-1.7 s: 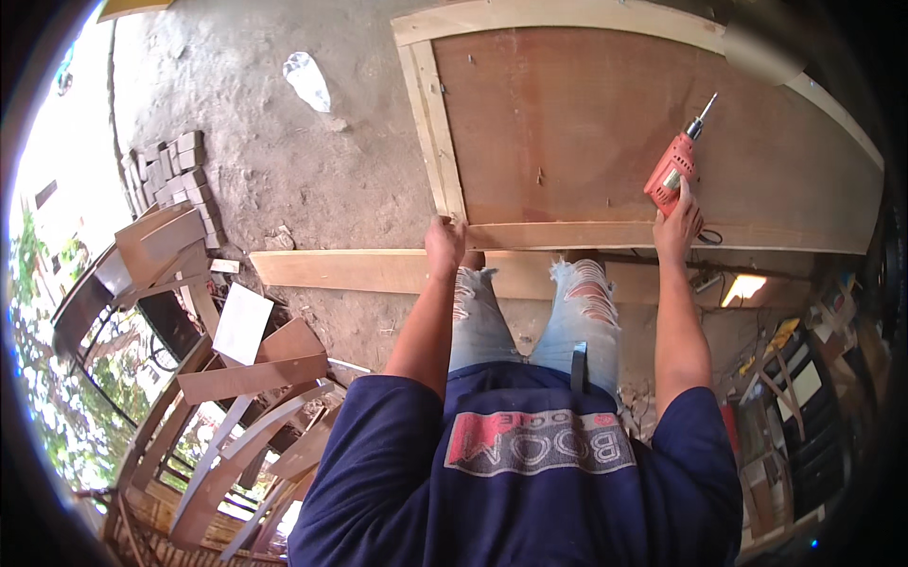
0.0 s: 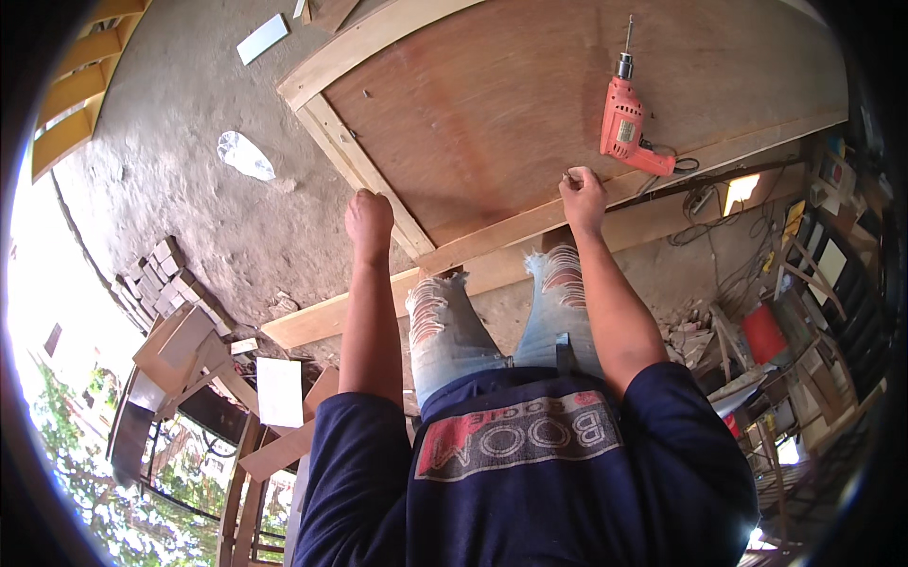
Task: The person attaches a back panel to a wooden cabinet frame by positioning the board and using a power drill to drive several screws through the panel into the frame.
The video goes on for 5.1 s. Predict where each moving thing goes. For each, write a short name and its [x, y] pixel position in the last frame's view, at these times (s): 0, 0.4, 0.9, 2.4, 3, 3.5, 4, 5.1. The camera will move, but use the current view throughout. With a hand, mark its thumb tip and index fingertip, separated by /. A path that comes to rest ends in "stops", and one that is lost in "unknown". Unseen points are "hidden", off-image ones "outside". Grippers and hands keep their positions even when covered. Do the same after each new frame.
handful of dark screws: hidden hidden hidden [342, 144] [377, 153] [453, 210] [353, 108] [432, 226]
left hand: [377, 197]/[373, 203] [373, 195]/[379, 205] [372, 190]/[373, 201] [357, 130]/[336, 134] [392, 148]/[391, 144] [443, 188]/[457, 190] [370, 95]/[358, 103] [432, 205]/[435, 211]
right hand: [566, 177]/[571, 173] [557, 177]/[563, 173] [555, 178]/[560, 173] [568, 187]/[575, 177] [543, 180]/[547, 171] [466, 201]/[467, 195] [465, 176]/[466, 170] [562, 190]/[568, 185]

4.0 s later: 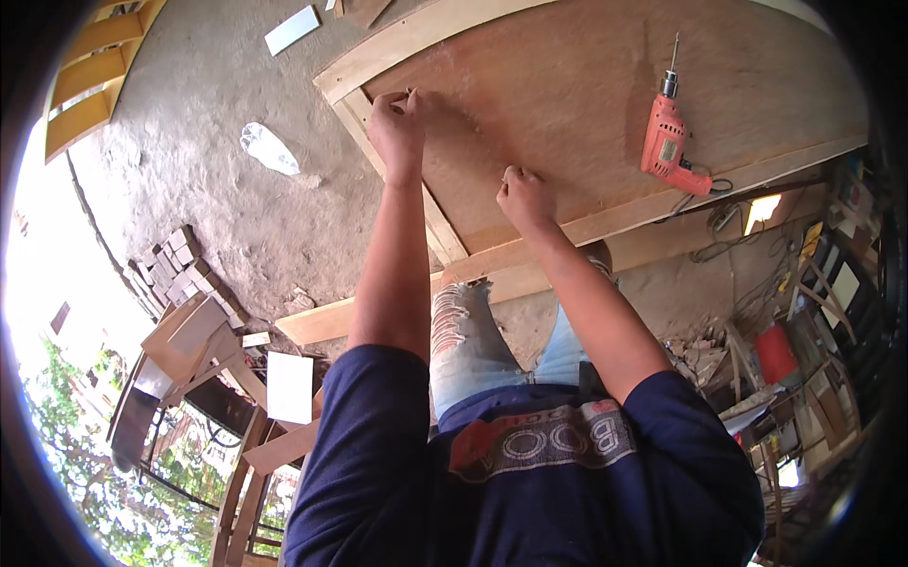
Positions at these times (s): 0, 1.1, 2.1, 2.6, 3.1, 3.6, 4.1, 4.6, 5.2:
handful of dark screws: [399, 105] [470, 232] [459, 248] [460, 241] [458, 236] [455, 249] [484, 267] [508, 274] [546, 285]
left hand: [418, 93]/[404, 100] [471, 211]/[473, 217] [453, 225]/[464, 229] [449, 222]/[461, 228] [443, 217]/[455, 228] [451, 224]/[461, 245] [473, 243]/[484, 260] [556, 221]/[576, 233] [547, 250]/[550, 266]
right hand: [507, 184]/[509, 178] [601, 206]/[607, 202] [493, 221]/[497, 221] [478, 219]/[479, 213] [472, 227]/[474, 224] [545, 23]/[557, 29] outside [620, 284]/[618, 275] [730, 326]/[731, 321]

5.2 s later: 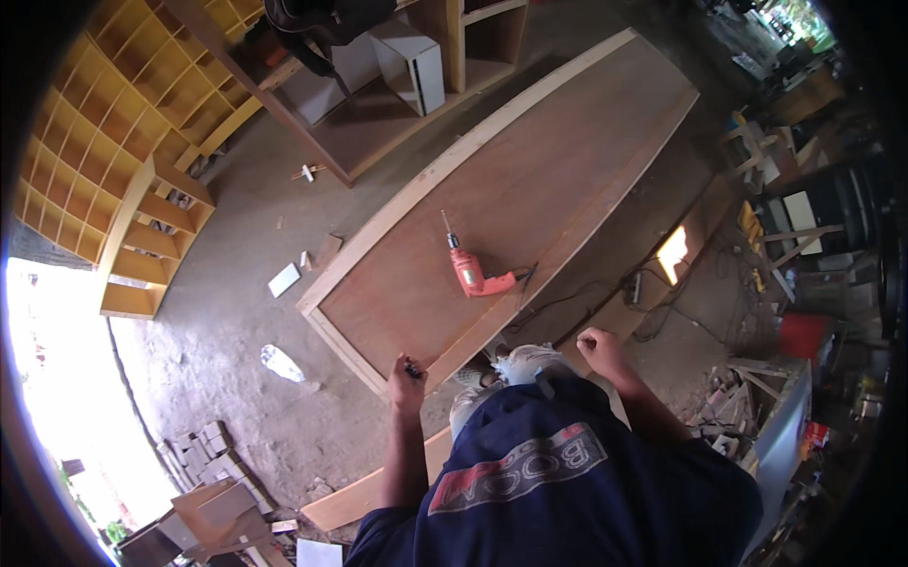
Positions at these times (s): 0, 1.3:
left hand: [405, 352]/[409, 359] [522, 280]/[515, 287]
right hand: [578, 341]/[580, 338] [614, 197]/[613, 196]

